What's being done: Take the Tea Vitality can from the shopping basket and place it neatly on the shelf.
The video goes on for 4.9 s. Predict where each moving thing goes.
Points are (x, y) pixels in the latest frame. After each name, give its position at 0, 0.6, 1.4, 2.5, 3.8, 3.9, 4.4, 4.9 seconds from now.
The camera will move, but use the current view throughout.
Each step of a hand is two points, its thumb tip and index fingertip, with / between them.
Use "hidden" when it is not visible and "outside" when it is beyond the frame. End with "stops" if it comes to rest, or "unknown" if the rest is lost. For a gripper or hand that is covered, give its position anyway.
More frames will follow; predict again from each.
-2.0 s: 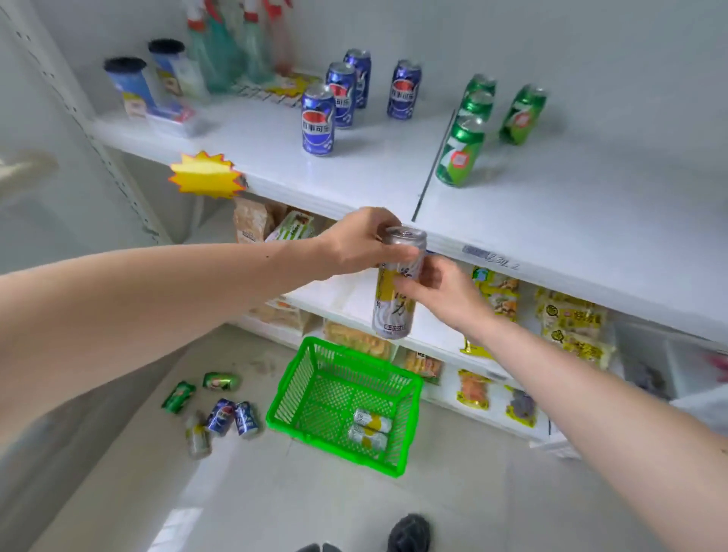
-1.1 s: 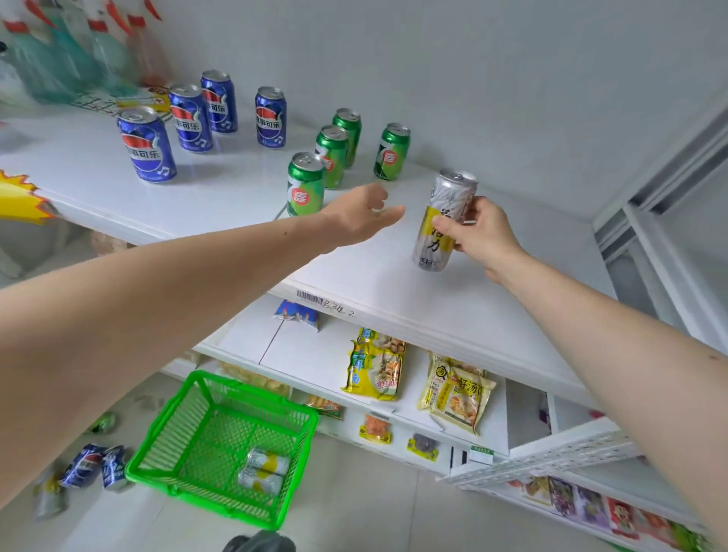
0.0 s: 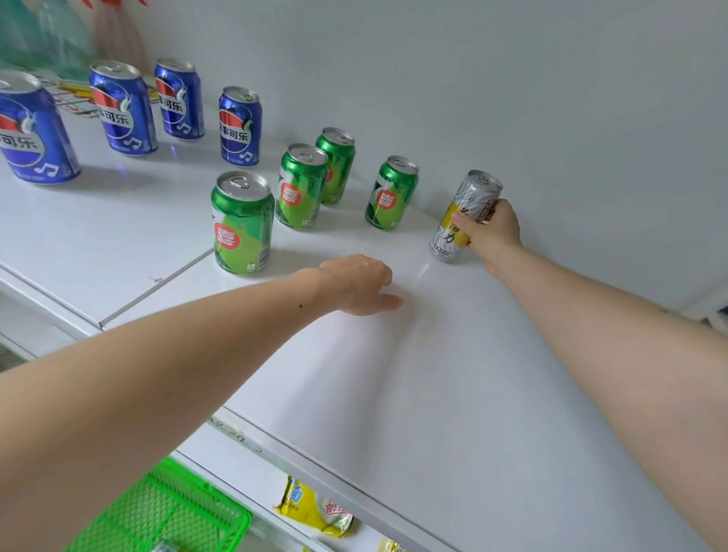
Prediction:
silver and yellow Tea Vitality can: outside outside outside outside outside (166, 551) (88, 524) outside
left hand: (401, 296)/(386, 276) (395, 307)/(381, 285) (181, 366)/(196, 331) (50, 477)/(47, 482) (123, 540)/(118, 539) (124, 533)/(120, 529) (98, 479)/(106, 463) outside
right hand: (449, 216)/(475, 212) (451, 214)/(484, 215) (320, 328)/(340, 331) (109, 492)/(126, 479) outside/(181, 538) (152, 551)/(168, 538) (95, 514)/(92, 508) outside

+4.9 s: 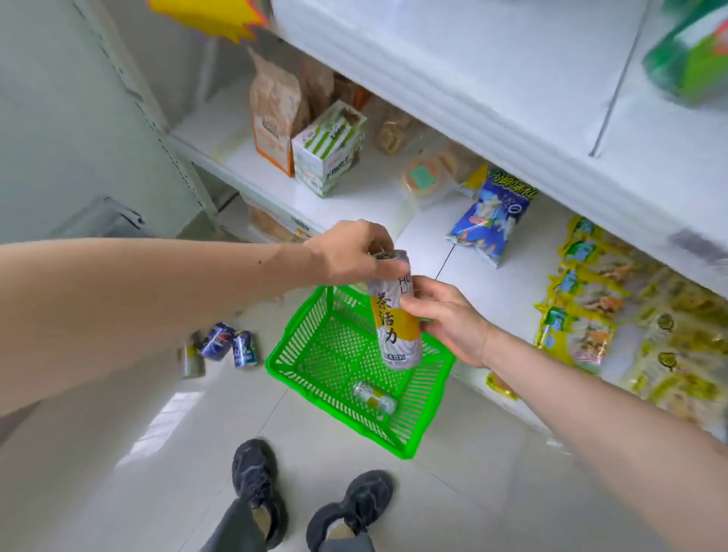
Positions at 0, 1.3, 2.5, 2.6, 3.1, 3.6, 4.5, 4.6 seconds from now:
silver and yellow Tea Vitality can: (395, 311) outside outside outside outside outside stops
left hand: (411, 267)/(390, 258) outside outside outside outside outside (495, 277)/(473, 273) (432, 305)/(416, 303)
right hand: (396, 303)/(386, 291) outside outside outside outside outside (608, 284)/(612, 264) (533, 309)/(540, 290)

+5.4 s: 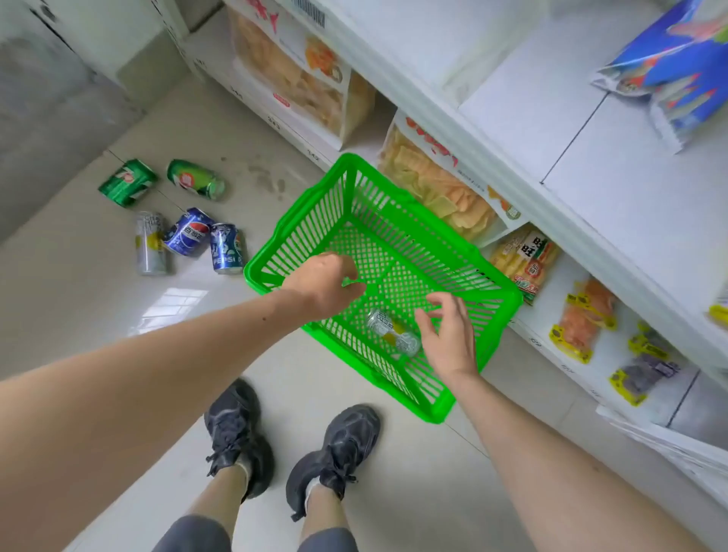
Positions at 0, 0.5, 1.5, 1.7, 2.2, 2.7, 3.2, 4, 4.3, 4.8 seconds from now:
silver and yellow Tea Vitality can: (394, 332) (387, 328) (429, 269) (485, 241) hidden hidden hidden hidden hidden hidden
left hand: (363, 284)/(353, 277) (369, 293)/(361, 286) (445, 228)/(416, 210) (526, 171)/(483, 151) unknown
right hand: (418, 312)/(426, 301) (385, 339)/(398, 318) (416, 276)/(423, 259) (469, 251)/(475, 224) unknown

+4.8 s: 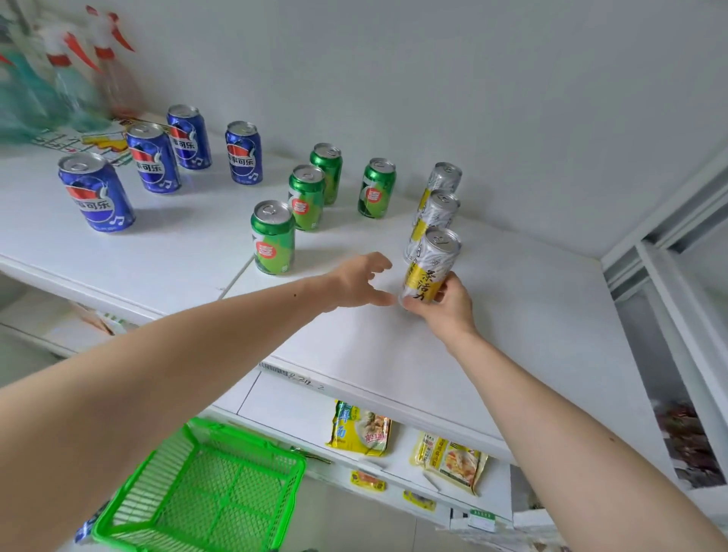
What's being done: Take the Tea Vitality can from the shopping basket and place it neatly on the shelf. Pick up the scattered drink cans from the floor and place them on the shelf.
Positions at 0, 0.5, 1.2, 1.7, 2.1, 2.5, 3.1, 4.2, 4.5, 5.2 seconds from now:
green 7-Up can: (64, 467) (64, 467) (64, 467) (64, 467) (64, 467) (64, 467) (64, 467) (61, 467) (65, 466) outside
left hand: (395, 300)/(389, 267) (394, 305)/(386, 273) (393, 304)/(384, 281) (359, 315)/(355, 296) (137, 358)/(150, 339) outside outside (38, 470)/(33, 470) (43, 469)/(45, 467) outside
right hand: (401, 302)/(424, 283) (403, 295)/(425, 274) (400, 306)/(422, 283) (402, 301)/(457, 287) (226, 344)/(256, 322) (2, 383)/(17, 360) outside (63, 478)/(80, 456) (68, 476)/(83, 456) outside

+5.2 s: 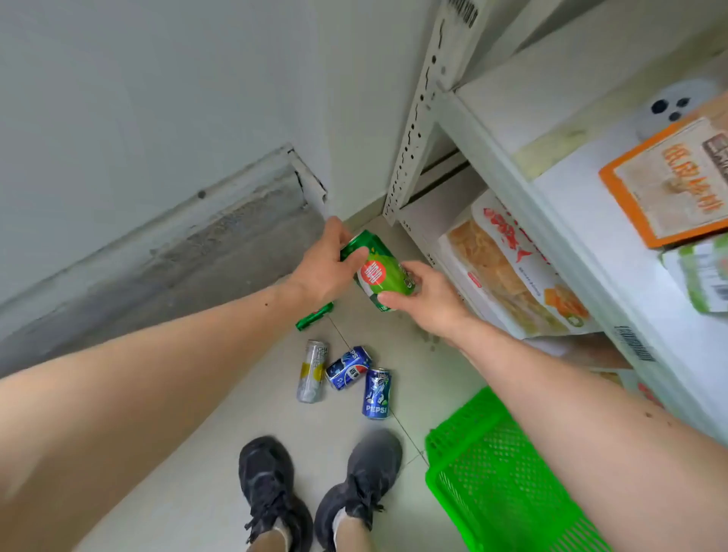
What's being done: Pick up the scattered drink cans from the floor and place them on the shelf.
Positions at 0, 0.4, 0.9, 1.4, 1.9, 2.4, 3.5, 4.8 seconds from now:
green 7-Up can: (379, 271) (452, 198) hidden hidden hidden hidden hidden hidden
left hand: (364, 247)/(352, 246) (454, 78)/(390, 33) unknown
right hand: (376, 298)/(390, 268) (429, 271)/(458, 210) unknown

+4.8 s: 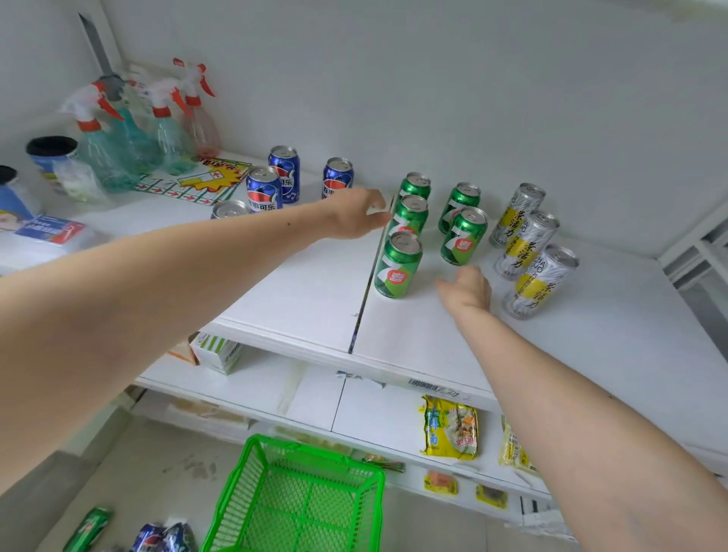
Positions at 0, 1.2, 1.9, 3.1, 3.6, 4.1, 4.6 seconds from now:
green 7-Up can: (88, 529) (88, 529) (88, 529) (74, 529) (17, 485) outside outside
left hand: (389, 213)/(381, 205) outside outside (71, 543)/(67, 533) (15, 507)/(25, 493) outside outside
right hand: (441, 279)/(460, 273) (21, 486)/(44, 474) (30, 510)/(50, 503) (74, 505)/(84, 511) (2, 472)/(31, 467) outside outside

